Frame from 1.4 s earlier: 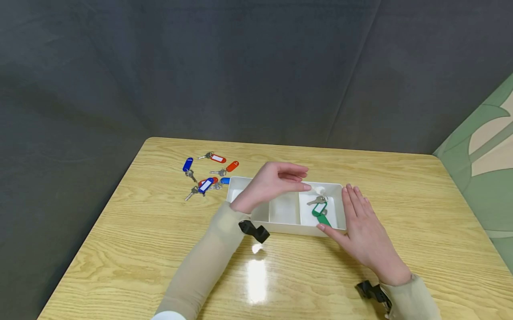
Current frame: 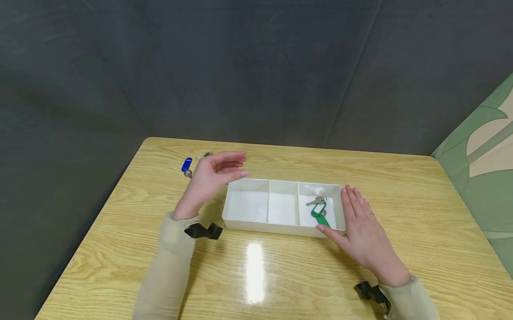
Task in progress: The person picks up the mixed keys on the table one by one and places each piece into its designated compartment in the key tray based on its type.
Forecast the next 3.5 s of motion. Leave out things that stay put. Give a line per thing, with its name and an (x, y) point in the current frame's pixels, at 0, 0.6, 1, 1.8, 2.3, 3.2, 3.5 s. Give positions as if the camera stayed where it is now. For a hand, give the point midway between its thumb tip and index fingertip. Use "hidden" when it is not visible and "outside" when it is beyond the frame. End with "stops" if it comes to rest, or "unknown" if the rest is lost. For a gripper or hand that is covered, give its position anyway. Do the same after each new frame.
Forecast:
left hand: (251, 163) (233, 164) (219, 163) (209, 166) (211, 173) (211, 183) (212, 184)

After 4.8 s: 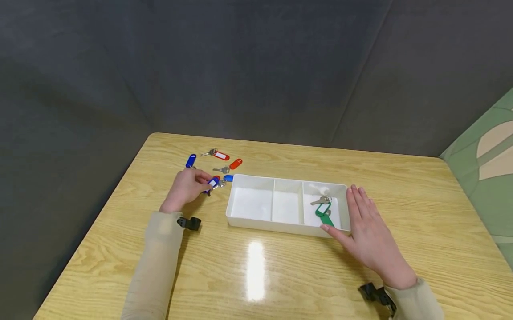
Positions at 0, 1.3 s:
key with dark blue tag: (212, 184) (209, 158)
left hand: (218, 184) (213, 154)

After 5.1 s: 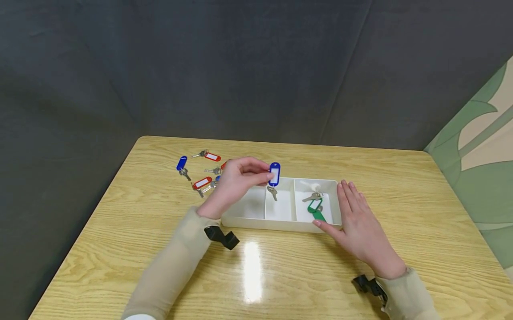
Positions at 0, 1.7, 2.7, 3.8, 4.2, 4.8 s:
key with dark blue tag: (274, 177) (277, 208) stops
left hand: (277, 172) (287, 179) (268, 171) (226, 158) (219, 160) (204, 158)

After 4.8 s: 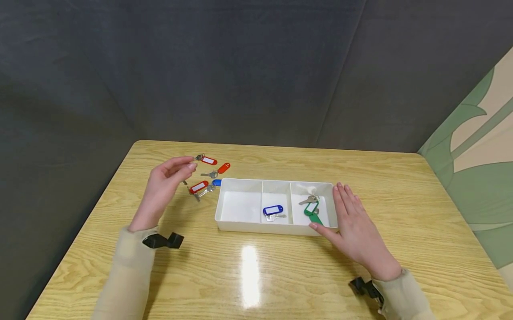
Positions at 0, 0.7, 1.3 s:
left hand: (200, 162) (187, 152) (184, 147)

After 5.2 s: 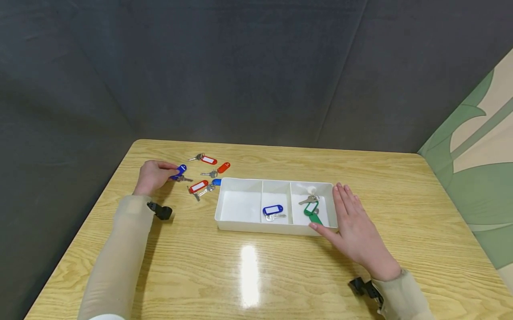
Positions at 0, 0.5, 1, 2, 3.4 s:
key with dark blue tag: hidden (179, 170) (182, 169) (184, 166) (196, 158)

